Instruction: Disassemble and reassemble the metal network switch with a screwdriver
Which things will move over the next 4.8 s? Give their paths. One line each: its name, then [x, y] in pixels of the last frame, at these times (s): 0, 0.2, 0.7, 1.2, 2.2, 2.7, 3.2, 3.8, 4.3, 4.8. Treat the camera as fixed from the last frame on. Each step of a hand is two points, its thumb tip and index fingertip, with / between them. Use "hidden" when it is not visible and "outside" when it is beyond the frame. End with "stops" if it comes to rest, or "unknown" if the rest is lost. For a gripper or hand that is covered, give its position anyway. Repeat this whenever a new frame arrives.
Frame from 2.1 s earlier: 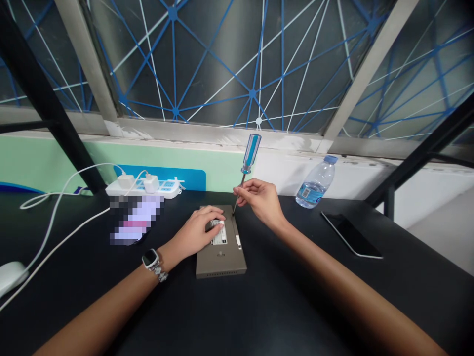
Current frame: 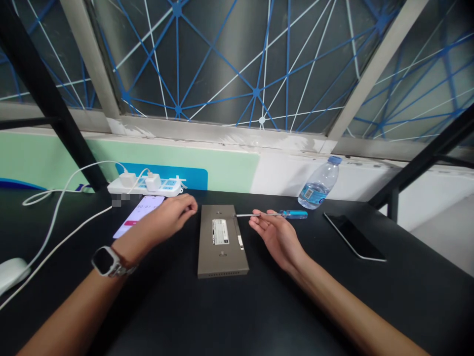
blue-handled screwdriver: [273, 215] [271, 215] [272, 208] [271, 237] stops
metal network switch base with green circuit board: [221, 240] [221, 240] [223, 240] [228, 241] [218, 236] [212, 233] [225, 233] [226, 247] [225, 249] [226, 251]
gray metal switch cover: hidden hidden hidden hidden [229, 230] [234, 231] [256, 211] [219, 192] [221, 199] [219, 197]
left hand: [192, 213]/[194, 216] [166, 219]/[169, 222] [214, 225]/[216, 209] [220, 225]/[207, 205] [211, 203]/[224, 220] [225, 220]/[225, 211] [215, 211]/[218, 210] [217, 228]/[209, 227] [213, 230]/[208, 228] [234, 209]/[236, 211]
right hand: [260, 214]/[270, 213] [260, 215]/[270, 213] [263, 206]/[265, 207] [266, 229]/[269, 231] [258, 234]/[250, 223] [248, 224]/[247, 227] [268, 206]/[274, 206] [229, 200]/[227, 193] [244, 200]/[245, 194] [255, 218]/[266, 227]

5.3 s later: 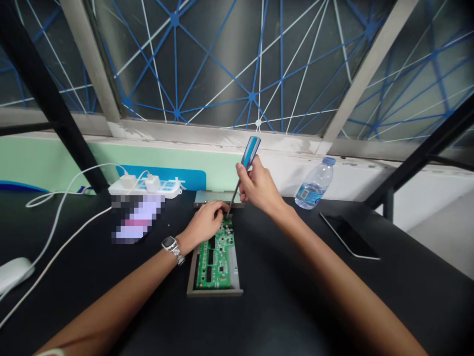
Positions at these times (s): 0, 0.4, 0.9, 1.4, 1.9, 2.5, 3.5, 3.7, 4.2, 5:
blue-handled screwdriver: [241, 178] [230, 183] [226, 183] [226, 183] [221, 182] [227, 182] stops
left hand: [220, 211]/[229, 212] [227, 211]/[233, 212] [228, 211]/[229, 213] [228, 211]/[229, 214] [226, 210]/[231, 212] [227, 209]/[230, 213] [228, 208]/[229, 213] [229, 209]/[229, 211] [230, 207]/[235, 208] [230, 205]/[236, 207]
right hand: [237, 167]/[242, 169] [228, 175]/[235, 176] [226, 177]/[232, 177] [221, 176]/[237, 183] [219, 178]/[229, 181] [221, 173]/[239, 182] [222, 186]/[231, 189] [222, 186]/[227, 188] [224, 188]/[228, 187] [225, 190]/[225, 193]

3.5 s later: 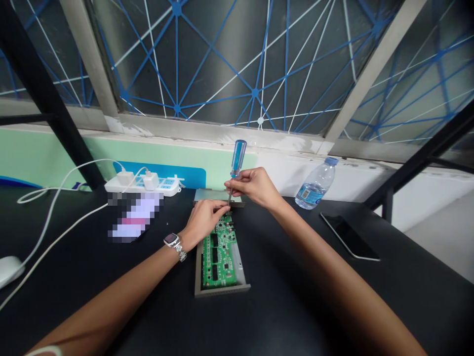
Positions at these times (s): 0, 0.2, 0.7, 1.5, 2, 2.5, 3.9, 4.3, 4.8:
left hand: [229, 207]/[230, 212] [230, 208]/[230, 210] [231, 206]/[236, 208] [231, 204]/[237, 206] [232, 204]/[233, 212] [234, 205]/[236, 206] [233, 204]/[235, 207] [230, 205]/[232, 209] [232, 205]/[232, 204]
right hand: [224, 184]/[232, 188] [224, 185]/[229, 187] [226, 187]/[229, 186] [227, 189]/[227, 192] [226, 189]/[224, 190] [226, 191]/[231, 195] [224, 191]/[226, 193] [225, 190]/[222, 185] [226, 191]/[229, 193]

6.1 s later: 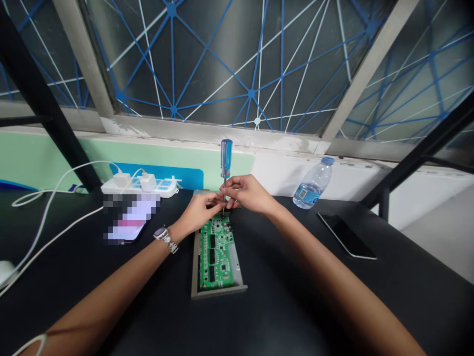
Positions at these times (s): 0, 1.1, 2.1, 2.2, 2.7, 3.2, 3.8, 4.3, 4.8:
blue-handled screwdriver: [225, 179] [225, 179] [227, 179] [226, 179] [246, 172] [266, 209] [266, 213] [266, 214] [258, 219]
metal network switch base with green circuit board: [217, 255] [217, 255] [217, 255] [217, 255] [217, 253] [210, 272] stops
left hand: [226, 205]/[227, 205] [229, 207]/[232, 205] [231, 203]/[230, 207] [231, 205]/[228, 206] [215, 212]/[217, 205] [210, 228]/[215, 225] [211, 228]/[214, 231] [212, 226]/[216, 231] [212, 229]/[218, 235]
right hand: [222, 192]/[223, 193] [225, 191]/[222, 190] [221, 191]/[222, 189] [222, 192]/[226, 193] [236, 181]/[238, 183] [249, 212]/[261, 211] [250, 214]/[262, 212] [248, 215]/[259, 215] [244, 214]/[248, 223]

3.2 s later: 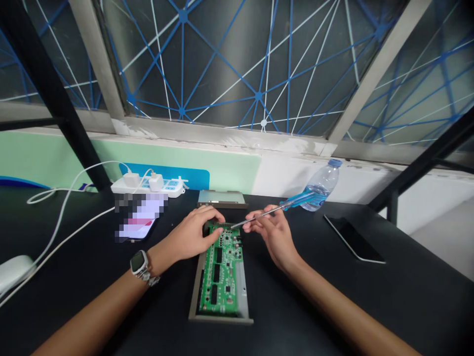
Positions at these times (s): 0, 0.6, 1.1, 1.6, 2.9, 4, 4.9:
blue-handled screwdriver: [276, 210] [276, 214] [276, 215] [267, 219] [266, 218] [233, 180] [234, 184]
metal network switch base with green circuit board: [221, 271] [221, 271] [221, 270] [221, 270] [221, 270] [242, 266] [243, 266]
tiny silver screw: [231, 227] [231, 225] [229, 224] hidden hidden [176, 223] [176, 223]
left hand: [220, 228]/[224, 225] [221, 228]/[223, 231] [222, 226]/[225, 231] [222, 229]/[228, 234] [199, 231]/[202, 218] [230, 213]/[233, 212] [226, 216]/[228, 218]
right hand: [258, 212]/[270, 211] [260, 215]/[271, 213] [258, 215]/[267, 216] [254, 214]/[257, 223] [253, 214]/[255, 224] [224, 196]/[229, 196] [223, 193]/[228, 192]

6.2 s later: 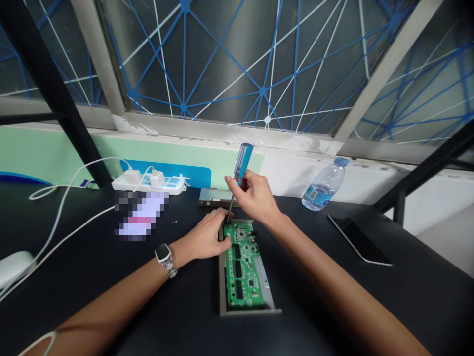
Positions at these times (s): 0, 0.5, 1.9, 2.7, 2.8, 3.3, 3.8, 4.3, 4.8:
left hand: [227, 237]/[234, 220] [232, 214]/[239, 200] [234, 212]/[235, 213] [237, 212]/[237, 215] [236, 212]/[238, 212] [232, 212]/[234, 213] [237, 210]/[237, 215] [232, 212]/[237, 208] [235, 210]/[235, 210]
right hand: [227, 178]/[239, 190] [228, 179]/[228, 185] [232, 199]/[228, 199] [225, 197]/[234, 195] [227, 197]/[234, 198] [229, 197]/[229, 198] [224, 194]/[229, 195] [230, 195]/[233, 199] [227, 196]/[225, 196]

